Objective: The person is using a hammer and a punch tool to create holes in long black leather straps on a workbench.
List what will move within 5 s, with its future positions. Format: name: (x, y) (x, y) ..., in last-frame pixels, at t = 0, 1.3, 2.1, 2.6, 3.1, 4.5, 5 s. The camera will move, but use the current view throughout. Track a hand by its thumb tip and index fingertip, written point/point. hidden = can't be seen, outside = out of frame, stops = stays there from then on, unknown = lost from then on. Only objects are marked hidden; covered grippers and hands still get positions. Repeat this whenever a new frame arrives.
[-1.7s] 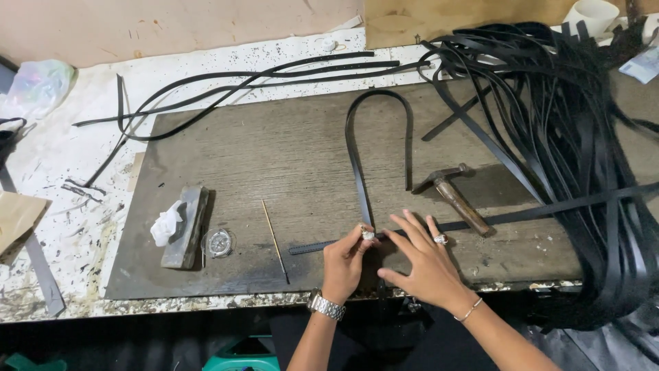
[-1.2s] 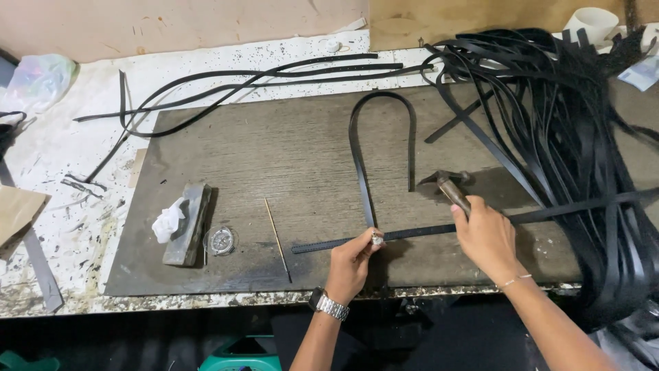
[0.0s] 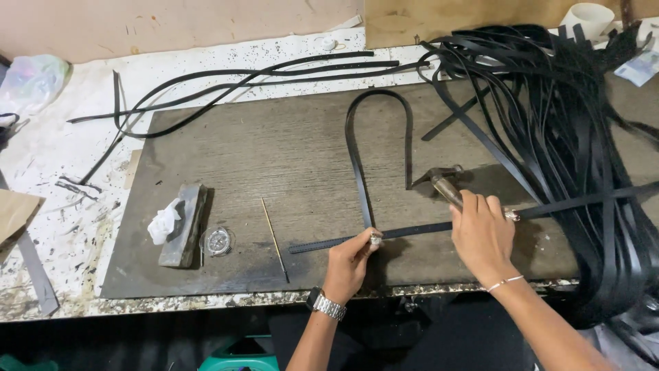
wooden-handled hammer: (453, 196) (455, 198) (457, 195) (402, 233) (418, 225) (448, 202) (448, 202)
metal hole punch with white wrapping: (375, 239) (364, 231) (373, 237) (375, 236) (375, 239) (326, 223) (321, 222)
left hand: (374, 245)/(375, 226) (366, 234)/(370, 226) (376, 242)/(376, 225) (374, 246)/(378, 223) (374, 245)/(379, 228) (325, 225)/(328, 218) (324, 227)/(322, 216)
right hand: (450, 209)/(463, 197) (375, 274)/(378, 239) (453, 207)/(467, 205) (410, 254)/(407, 241) (422, 247)/(422, 239) (371, 277)/(371, 229) (370, 267)/(375, 229)

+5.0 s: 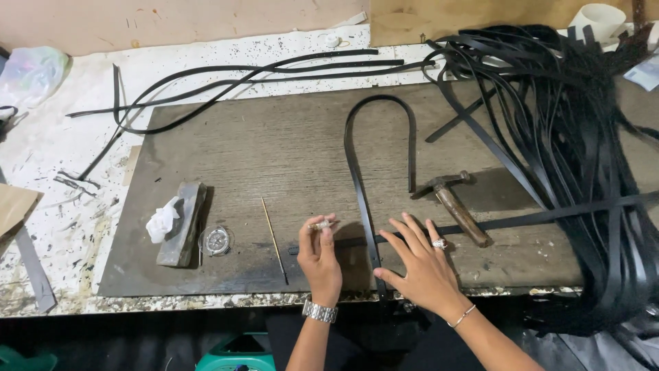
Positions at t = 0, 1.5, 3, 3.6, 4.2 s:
left hand: (327, 230)/(325, 218) (347, 256)/(356, 243) (372, 267)/(368, 266) (368, 262)/(370, 268) (365, 260)/(366, 269)
right hand: (373, 271)/(378, 232) (400, 283)/(393, 293) (375, 257)/(376, 261) (370, 268)/(374, 257) (377, 264)/(372, 264)

